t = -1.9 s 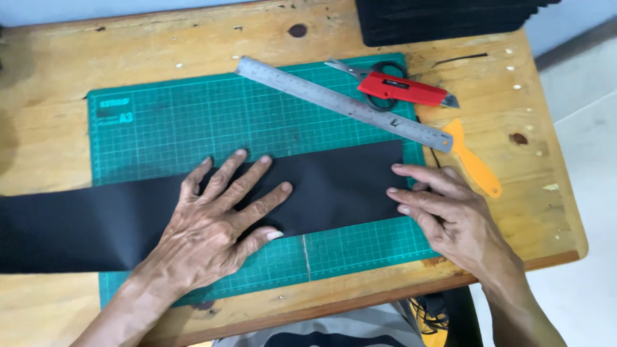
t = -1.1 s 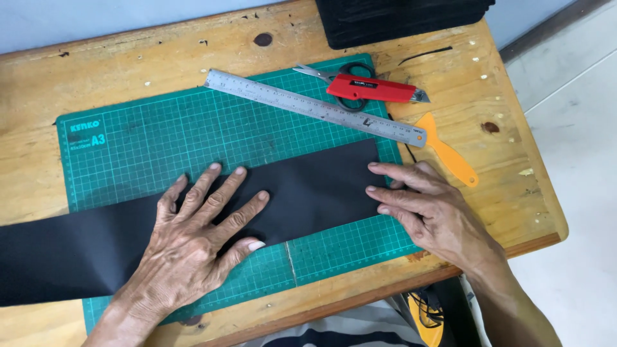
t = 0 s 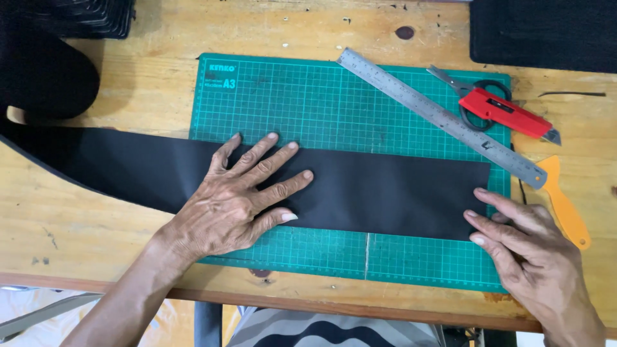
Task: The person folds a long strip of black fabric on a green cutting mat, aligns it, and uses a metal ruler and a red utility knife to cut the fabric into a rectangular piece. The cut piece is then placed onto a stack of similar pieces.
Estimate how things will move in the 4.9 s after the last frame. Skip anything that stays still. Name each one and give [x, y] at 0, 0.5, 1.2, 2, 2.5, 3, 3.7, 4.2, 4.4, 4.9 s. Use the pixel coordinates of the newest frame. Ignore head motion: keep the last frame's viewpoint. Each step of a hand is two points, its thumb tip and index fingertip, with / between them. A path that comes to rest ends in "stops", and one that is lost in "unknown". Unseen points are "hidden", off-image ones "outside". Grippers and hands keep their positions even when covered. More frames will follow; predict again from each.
long black fabric strip: [275, 188] [274, 185] [308, 184] [309, 182] [280, 186] [280, 188] [286, 186] [304, 182] [309, 181] [317, 182]
left hand: [290, 219]/[309, 176] [283, 221]/[298, 193] [282, 223]/[299, 194] [323, 218]/[344, 200] [294, 219]/[311, 199] [289, 217]/[309, 198] [290, 215]/[311, 202] [288, 216]/[311, 200] stops
right hand: [475, 232]/[468, 213] [478, 229]/[468, 212] [477, 231]/[465, 217] [478, 231]/[464, 218] [477, 231]/[463, 216] [476, 231]/[464, 214] [430, 261]/[445, 220] [344, 257]/[354, 216] [429, 245]/[427, 217] [487, 245]/[469, 234]

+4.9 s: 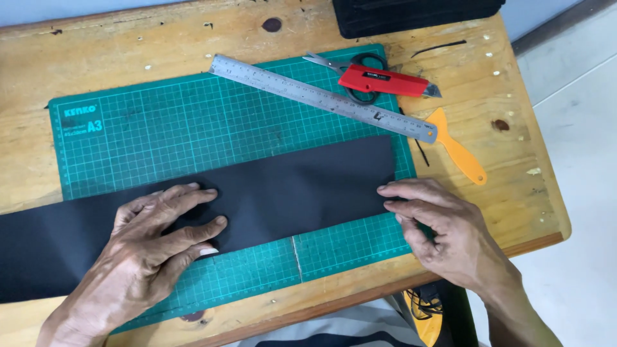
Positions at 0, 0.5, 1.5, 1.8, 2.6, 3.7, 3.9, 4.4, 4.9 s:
long black fabric strip: [222, 207] [222, 207] [222, 206] [218, 207] [221, 207] [202, 213] [197, 215] [198, 215] [226, 206]
right hand: [402, 214]/[383, 209] [403, 209]/[391, 205] [401, 202]/[390, 200] [404, 203]/[385, 198] [384, 183]/[387, 166] [390, 184]/[390, 177] [392, 185]/[391, 175] [392, 184]/[391, 174] [404, 191]/[386, 185]

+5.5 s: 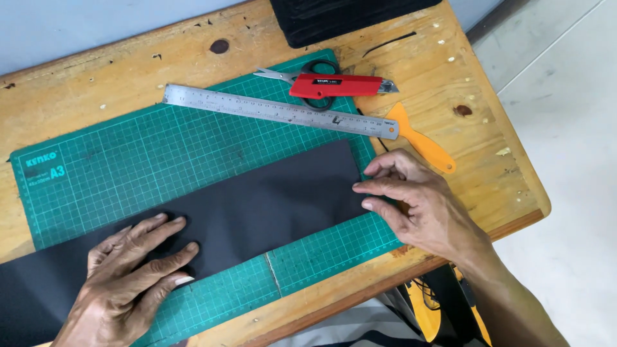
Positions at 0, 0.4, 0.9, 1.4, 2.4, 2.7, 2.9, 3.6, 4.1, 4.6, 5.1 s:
right hand: [365, 201]/[353, 188] [366, 207]/[356, 196] [333, 219]/[353, 200] [340, 214]/[353, 198] [364, 210]/[355, 198] [304, 263]/[300, 241] [339, 235]/[335, 217] [378, 213]/[360, 209] [372, 205]/[366, 205] [379, 204]/[362, 206] [379, 203]/[362, 204]

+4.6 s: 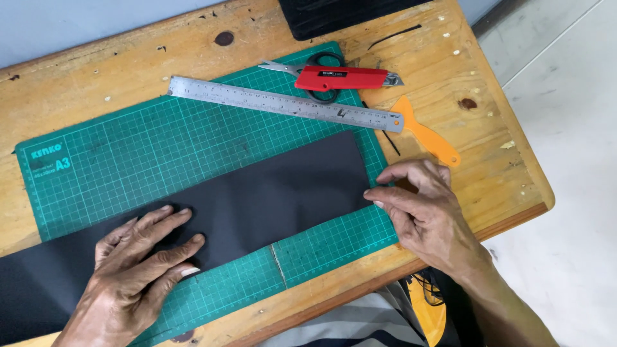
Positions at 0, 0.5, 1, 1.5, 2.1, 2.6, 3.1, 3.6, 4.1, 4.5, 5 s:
long black fabric strip: [201, 223] [200, 225] [186, 234] [179, 233] [164, 240] [177, 240] [187, 231] [160, 241] [156, 244] [163, 246] [163, 241]
metal ruler: [286, 104] [286, 104] [286, 104] [286, 104] [286, 104] [285, 102] [286, 103] [248, 176] [205, 205] [194, 208] [177, 215]
left hand: [183, 271]/[199, 242] [181, 268]/[200, 243] [184, 270]/[199, 244] [187, 268]/[191, 243] [184, 267]/[185, 238] [186, 269]/[188, 236] [188, 270]/[192, 235] [185, 268]/[184, 241] [181, 266]/[185, 230] [202, 261]/[190, 218] [185, 264]/[168, 222]
right hand: [382, 196]/[365, 198] [383, 195]/[365, 195] [300, 252]/[279, 243] [243, 272]/[220, 258] [308, 228]/[304, 212] [369, 118]/[368, 116] [368, 117]/[365, 106] [291, 233]/[272, 192] [251, 248]/[231, 211] stops

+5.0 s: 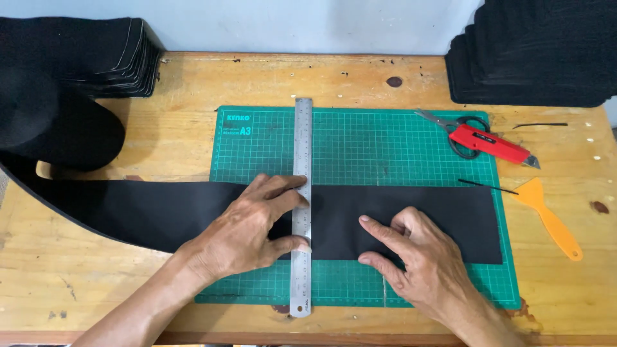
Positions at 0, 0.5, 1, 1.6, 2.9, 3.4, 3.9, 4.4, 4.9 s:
red utility knife: [493, 146] [493, 146] [494, 146] [496, 155] [467, 274] [467, 271] [430, 262] [429, 262] [390, 290]
left hand: [305, 248]/[305, 208] [305, 251]/[309, 195] stops
right hand: [362, 256]/[362, 219] [368, 257]/[364, 219] [488, 157]/[501, 137] [494, 165]/[503, 137] [436, 242]/[447, 229] [432, 250]/[436, 227] [400, 254]/[416, 225] [399, 255]/[415, 224] [356, 283]/[358, 257]

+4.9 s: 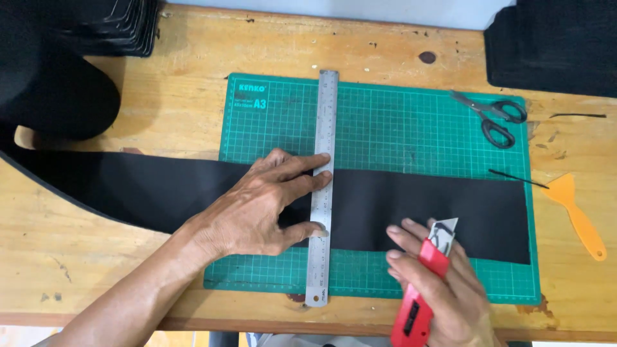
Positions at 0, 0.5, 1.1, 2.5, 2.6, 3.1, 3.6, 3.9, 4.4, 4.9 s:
red utility knife: [423, 289] [380, 291] [381, 290] [368, 303] [368, 303] [365, 304] [364, 344] [347, 346] outside [353, 337]
left hand: [321, 235]/[329, 178] [324, 246]/[330, 176] [324, 248]/[331, 177] [323, 248]/[328, 177] [322, 248]/[328, 176] [322, 249]/[328, 177] [322, 248]/[328, 177] [321, 249]/[327, 177] [320, 251]/[325, 180] [321, 246]/[325, 178]
right hand: [383, 279]/[389, 253] [358, 281]/[350, 254] [359, 281]/[350, 252] [318, 312]/[346, 275] [319, 312]/[346, 275] [319, 310]/[344, 276] outside/[327, 319] [317, 340]/[321, 338] outside/[323, 338] [322, 340]/[315, 321]

